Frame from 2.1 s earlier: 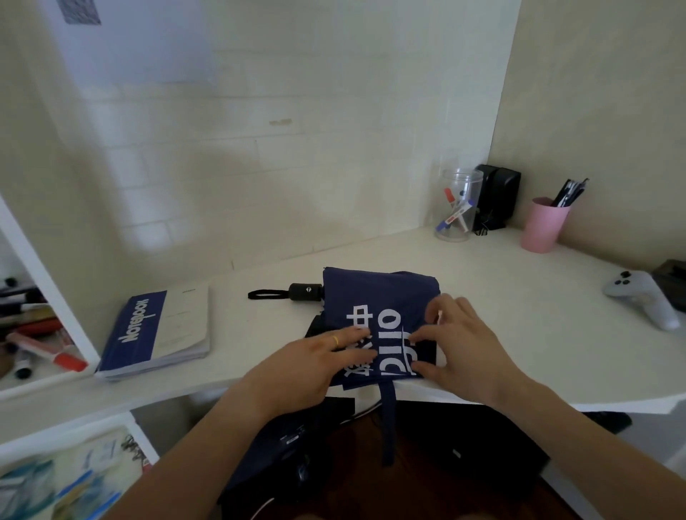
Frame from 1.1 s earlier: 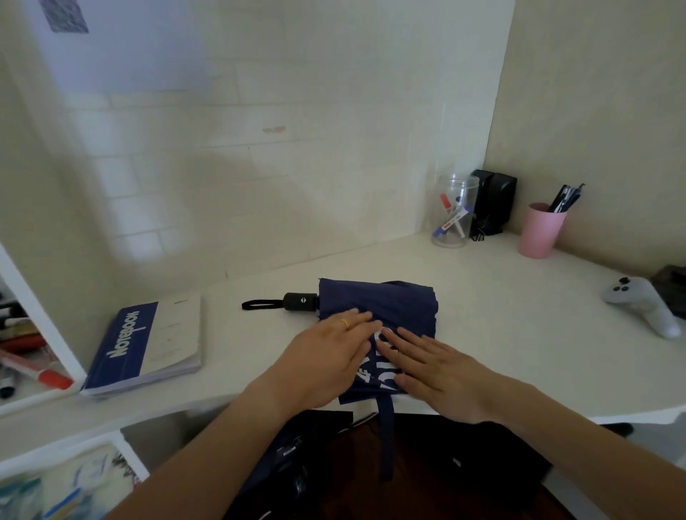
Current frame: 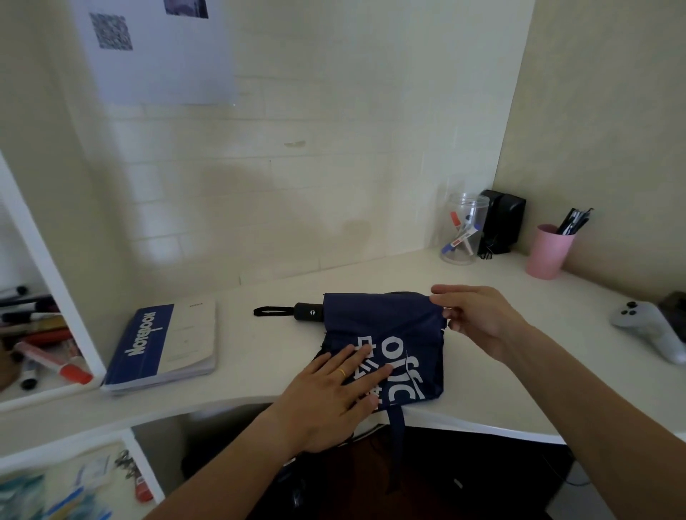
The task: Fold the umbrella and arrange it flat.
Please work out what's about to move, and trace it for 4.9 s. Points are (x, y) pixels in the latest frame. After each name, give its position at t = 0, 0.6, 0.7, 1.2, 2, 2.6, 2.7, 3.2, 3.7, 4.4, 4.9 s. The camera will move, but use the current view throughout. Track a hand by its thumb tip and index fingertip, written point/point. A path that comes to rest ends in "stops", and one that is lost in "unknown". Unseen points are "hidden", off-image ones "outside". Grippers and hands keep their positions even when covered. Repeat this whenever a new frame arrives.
left hand: (378, 395)/(392, 360) (378, 396)/(391, 362) (378, 395)/(391, 361) (375, 394)/(389, 358) (360, 342)/(360, 361) (345, 375)/(333, 404) (346, 384)/(335, 412) (369, 377)/(386, 335) (383, 393)/(392, 354) stops
right hand: (430, 303)/(429, 293) (422, 294)/(418, 276) (421, 312)/(416, 290) (423, 375)/(451, 295) (435, 389)/(421, 319) (426, 373)/(445, 405) (429, 380)/(450, 411) (433, 393)/(457, 420) (394, 372)/(383, 338) (425, 327)/(416, 329) (411, 309)/(413, 310)

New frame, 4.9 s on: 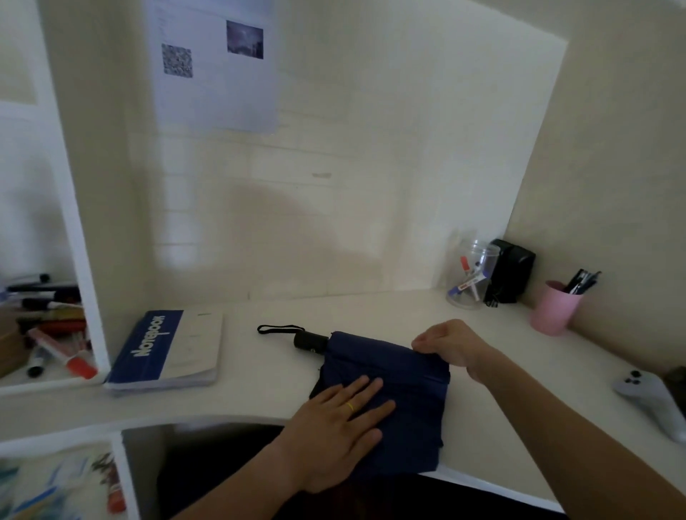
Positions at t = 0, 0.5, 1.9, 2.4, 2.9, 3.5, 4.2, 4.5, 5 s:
left hand: (379, 428)/(394, 393) (379, 428)/(393, 394) (359, 402)/(352, 410) (353, 393)/(358, 386) (352, 358)/(352, 352) (344, 402)/(344, 363) (318, 412)/(377, 406) (351, 396)/(369, 385) (360, 423)/(387, 397)
right hand: (415, 347)/(417, 349) (429, 326)/(432, 321) (435, 410)/(435, 390) (431, 409)/(437, 384) (420, 422)/(418, 404) (420, 471)/(418, 430) (415, 419)/(402, 409) (411, 439)/(392, 401) (416, 429)/(399, 397)

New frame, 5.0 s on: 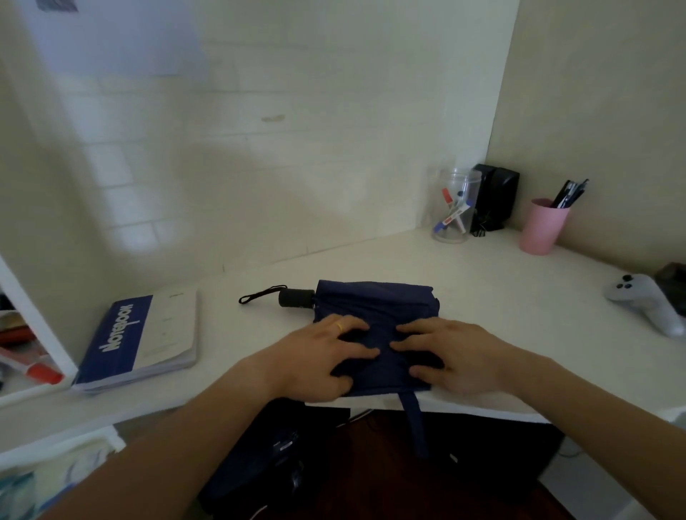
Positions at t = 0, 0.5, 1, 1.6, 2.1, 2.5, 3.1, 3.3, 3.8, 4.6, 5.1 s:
navy blue folding umbrella: (377, 326) (375, 326) (374, 318) (376, 327) (376, 330) (376, 332) (376, 338) stops
left hand: (352, 376)/(377, 346) (362, 368)/(381, 348) (364, 369)/(380, 348) (367, 371)/(380, 347) (337, 331)/(339, 335) (332, 329)/(314, 361) (337, 351)/(310, 379) (338, 345)/(312, 373) (332, 329)/(319, 366) (325, 353)/(314, 388) (333, 380)/(386, 346)
right hand: (409, 372)/(390, 344) (402, 286)/(397, 287) (421, 243)/(420, 242) (419, 308)/(424, 290) (424, 332)/(428, 337) (419, 327)/(410, 331) (411, 329)/(454, 350) (412, 330)/(408, 337) (430, 334)/(417, 335) (431, 365)/(456, 384) (425, 372)/(438, 344)

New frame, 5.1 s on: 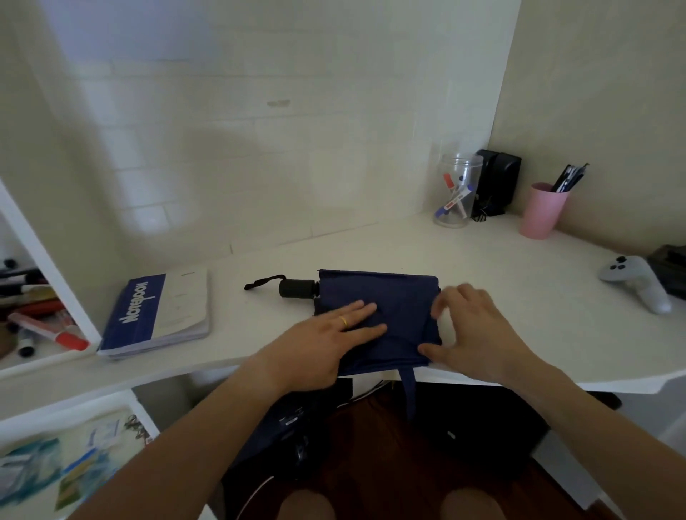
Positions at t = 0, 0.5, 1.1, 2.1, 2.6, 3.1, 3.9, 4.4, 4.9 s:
navy blue folding umbrella: (376, 312) (377, 313) (375, 313) (379, 309) (380, 313) (380, 310) (379, 311) (385, 321) (391, 324)
left hand: (335, 349)/(385, 318) (355, 326)/(368, 316) (365, 360)/(384, 324) (382, 344)/(395, 333) (351, 343)/(354, 310) (391, 342)/(405, 313) (391, 347)/(394, 317) (360, 309)/(365, 288) (374, 320)/(372, 304)
right hand: (421, 342)/(434, 317) (406, 356)/(390, 321) (393, 282)/(388, 281) (397, 335)/(389, 315) (418, 350)/(396, 317) (404, 273)/(401, 277) (390, 300)/(386, 285) (398, 305)/(392, 292) (419, 316)/(411, 298)

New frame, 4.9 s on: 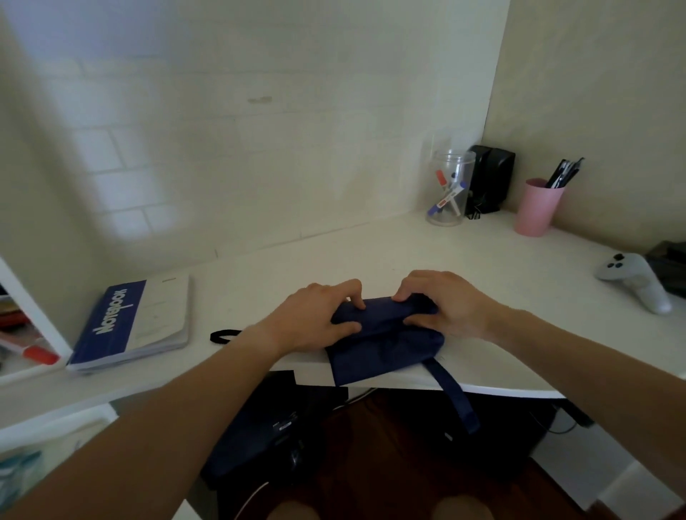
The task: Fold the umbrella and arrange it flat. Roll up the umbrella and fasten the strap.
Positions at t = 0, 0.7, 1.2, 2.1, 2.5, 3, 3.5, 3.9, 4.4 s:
navy blue folding umbrella: (378, 330) (383, 335) (389, 339) (395, 332) (393, 340) (393, 336) (402, 264) (373, 246) (386, 297)
left hand: (360, 326)/(358, 309) (363, 342)/(371, 319) (380, 335)/(381, 316) (393, 342)/(392, 303) (387, 353)/(390, 325) (387, 350)/(392, 323) (447, 263)/(427, 262) (437, 244)/(417, 224) (369, 170)/(371, 187)
right hand: (408, 321)/(399, 303) (428, 335)/(423, 317) (432, 348)/(423, 322) (422, 419)/(407, 402) (432, 334)/(430, 328) (422, 326)/(421, 312) (409, 217)/(421, 168) (416, 290)/(402, 320) (467, 337)/(431, 363)

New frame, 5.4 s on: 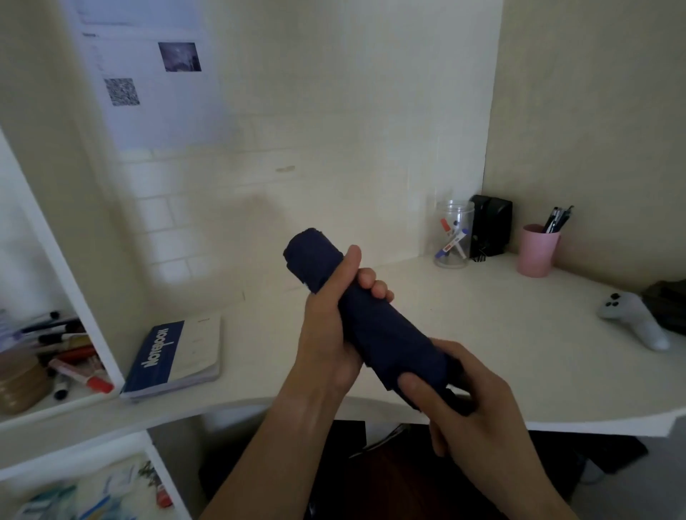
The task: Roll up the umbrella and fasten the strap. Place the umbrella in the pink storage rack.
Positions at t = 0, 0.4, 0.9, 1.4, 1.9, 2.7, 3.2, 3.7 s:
navy blue folding umbrella: (370, 322) (386, 325) (405, 317) (439, 361) (506, 439) outside outside outside
left hand: (373, 256)/(369, 277) (390, 286)/(402, 280) (458, 337)/(439, 310) (403, 382)/(339, 300) (459, 430)/(471, 394) outside outside outside
right hand: (401, 383)/(408, 353) (440, 370)/(414, 402) (467, 357)/(462, 352) (479, 390)/(468, 369) (553, 516)/(543, 426) outside outside outside

